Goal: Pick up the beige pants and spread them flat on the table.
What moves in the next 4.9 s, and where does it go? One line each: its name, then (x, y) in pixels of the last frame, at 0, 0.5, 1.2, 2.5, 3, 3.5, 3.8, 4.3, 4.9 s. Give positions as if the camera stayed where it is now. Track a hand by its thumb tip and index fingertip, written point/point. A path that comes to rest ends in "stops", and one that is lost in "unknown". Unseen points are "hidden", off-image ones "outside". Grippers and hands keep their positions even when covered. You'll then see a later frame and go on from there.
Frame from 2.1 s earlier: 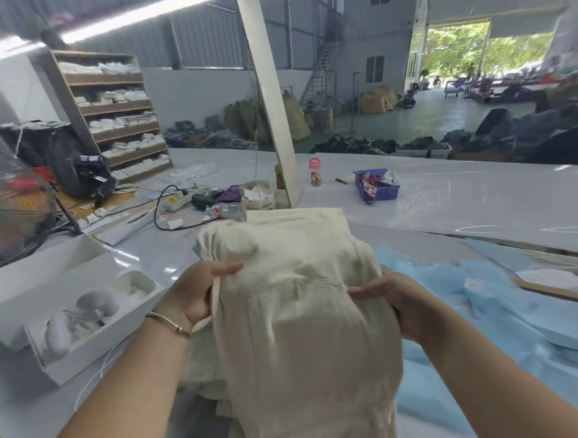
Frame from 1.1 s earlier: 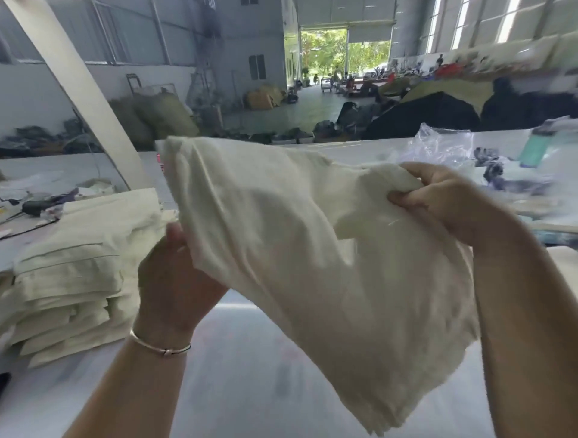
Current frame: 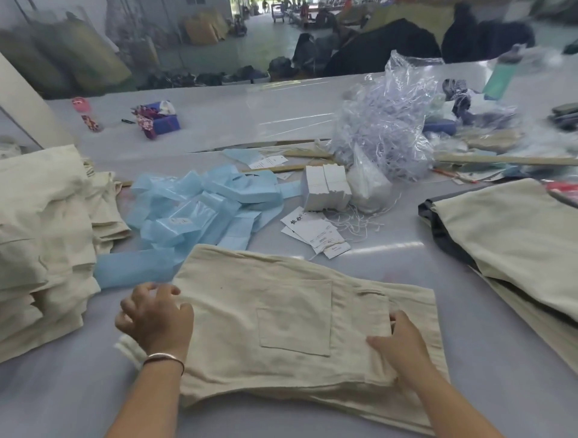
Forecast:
beige pants: (289, 334) (270, 328) (265, 313) (255, 310) (256, 308) (265, 306) (271, 302) (271, 300) (147, 267)
left hand: (181, 314)/(178, 300) (261, 322)/(237, 293) (258, 283)/(252, 277) (338, 290)/(330, 295) (316, 301)/(322, 297) (309, 283)/(323, 288) (313, 286)/(321, 289) (312, 293)/(322, 296) (151, 280)/(151, 282)
right hand: (367, 337)/(379, 320) (367, 306)/(361, 306) (312, 235)/(314, 226) (337, 306)/(324, 289) (353, 330)/(349, 293) (333, 299)/(346, 310) (331, 293)/(345, 309) (313, 299)/(337, 304) (249, 266)/(246, 262)

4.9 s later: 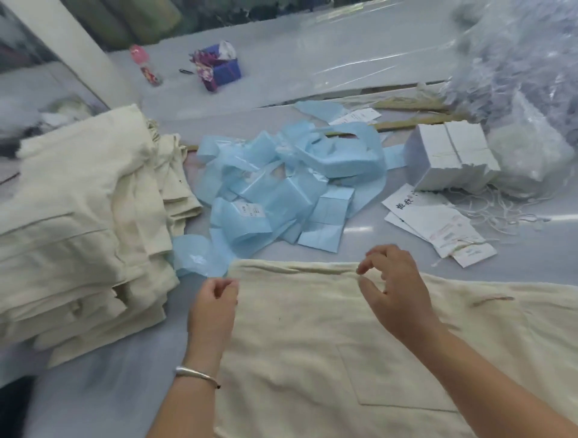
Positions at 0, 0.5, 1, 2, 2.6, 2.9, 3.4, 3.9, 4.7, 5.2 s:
small white label sticker: (250, 210) (257, 220) (263, 232) (259, 234) (225, 237) (263, 245) (404, 246) (402, 239) (397, 259) (353, 215)
white printed hang tag: hidden hidden hidden hidden hidden hidden hidden (417, 209) (419, 218) (431, 193)
left hand: (235, 282)/(236, 284) (211, 249)/(216, 268) (242, 222)/(233, 213) (236, 219)/(235, 218) (205, 233)/(201, 236) (243, 240)/(236, 234) (402, 238)/(394, 235) (408, 235)/(408, 236) (401, 255)/(404, 255) (402, 254)/(377, 220)
right hand: (362, 280)/(358, 274) (249, 208)/(241, 180) (242, 214)/(238, 200) (248, 214)/(248, 210) (251, 177)/(243, 178) (245, 215)/(248, 214) (419, 243)/(431, 246) (418, 223)/(440, 197) (422, 225)/(438, 203) (440, 194)/(447, 199)

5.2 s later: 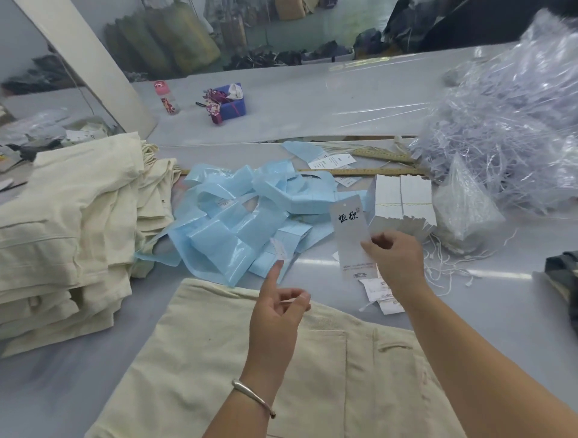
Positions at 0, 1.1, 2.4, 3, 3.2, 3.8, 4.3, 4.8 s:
small white label sticker: (280, 250) (235, 345) (275, 376) (375, 360) (370, 333) (363, 335) (359, 380) hidden
white printed hang tag: (352, 238) (251, 368) (271, 382) (377, 359) (371, 334) (364, 330) (358, 384) (312, 436)
thin white tag string: hidden hidden hidden hidden hidden (443, 283) (390, 321) (362, 352)
left hand: (306, 290)/(286, 257) (230, 349)/(227, 339) (267, 380)/(260, 312) (379, 342)/(383, 349) (364, 310)/(372, 322) (380, 320)/(367, 302) (367, 338)/(382, 326) (338, 349)/(362, 358)
right hand: (363, 240)/(364, 245) (252, 393)/(283, 309) (285, 344)/(300, 331) (435, 332)/(437, 329) (459, 308)/(461, 306) (444, 280)/(443, 283) (389, 325)/(397, 328) (365, 349)/(380, 364)

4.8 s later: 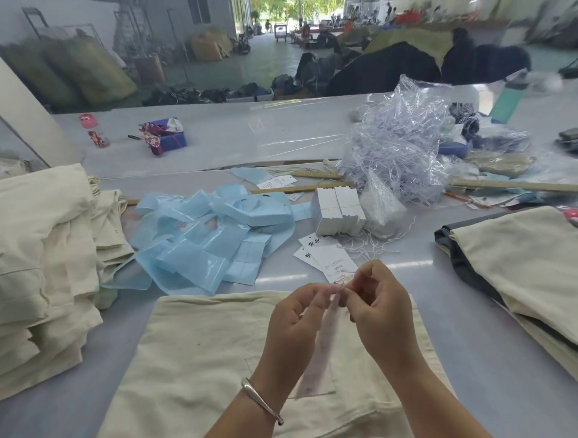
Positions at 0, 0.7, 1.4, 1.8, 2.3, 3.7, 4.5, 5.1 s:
white printed hang tag: (321, 348) (393, 344) (454, 340) (486, 314) (448, 313) (413, 312) (431, 308) (441, 308)
thin white tag string: (341, 287) (421, 316) (470, 279) (388, 284) (356, 300) (374, 288) (371, 304) (379, 301)
left hand: (327, 286)/(342, 291) (406, 302)/(418, 291) (364, 300)/(371, 296) (359, 312)/(361, 308) (351, 301)/(351, 303) (369, 289)/(372, 284) (366, 293)/(368, 298) (381, 296)/(386, 300)
right hand: (342, 289)/(354, 290) (410, 313)/(429, 309) (462, 260)/(467, 264) (386, 279)/(390, 283) (363, 317)/(374, 320) (431, 310)/(415, 288) (380, 305)/(375, 307) (379, 305)/(373, 301)

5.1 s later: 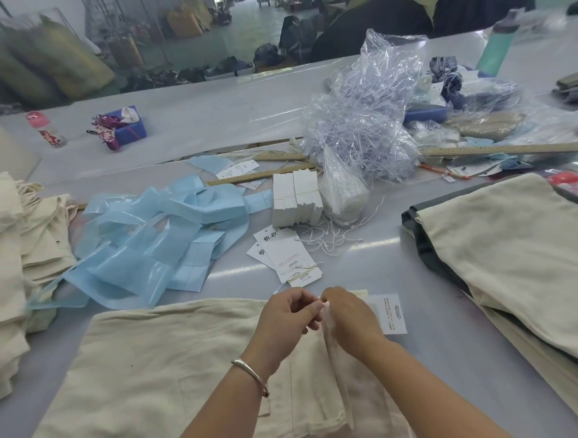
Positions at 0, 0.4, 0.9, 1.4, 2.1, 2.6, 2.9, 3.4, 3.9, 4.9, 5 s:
beige pants: (217, 370) (217, 370) (217, 370) (217, 370) (217, 370) (217, 370) (217, 370) (231, 412) (306, 415) outside outside
white printed hang tag: (384, 314) (332, 314) (331, 318) (327, 316) (323, 316) (324, 317) (314, 316) hidden hidden hidden hidden
thin white tag string: (323, 305) (324, 296) (323, 296) (321, 293) (318, 301) (315, 300) hidden hidden hidden hidden hidden
left hand: (318, 303)/(322, 308) (320, 297)/(322, 298) (322, 295)/(325, 294) (317, 292)/(321, 292) (319, 298)/(308, 297) (319, 306)/(308, 291) (171, 338)/(165, 334) (95, 423)/(82, 395) (122, 383)/(125, 402) outside outside
right hand: (329, 307)/(323, 302) (332, 300)/(325, 293) (324, 299)/(326, 290) (330, 295)/(322, 291) (323, 297)/(326, 293) (334, 299)/(330, 295) (222, 330)/(228, 278) (205, 382)/(227, 339) (333, 418)/(412, 390) outside outside

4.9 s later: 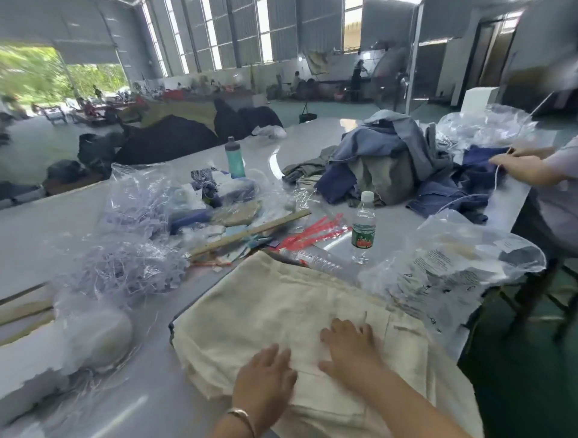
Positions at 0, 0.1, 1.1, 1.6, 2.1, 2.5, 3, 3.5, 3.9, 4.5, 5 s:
beige pants: (312, 339) (308, 335) hidden hidden hidden hidden hidden hidden hidden hidden outside

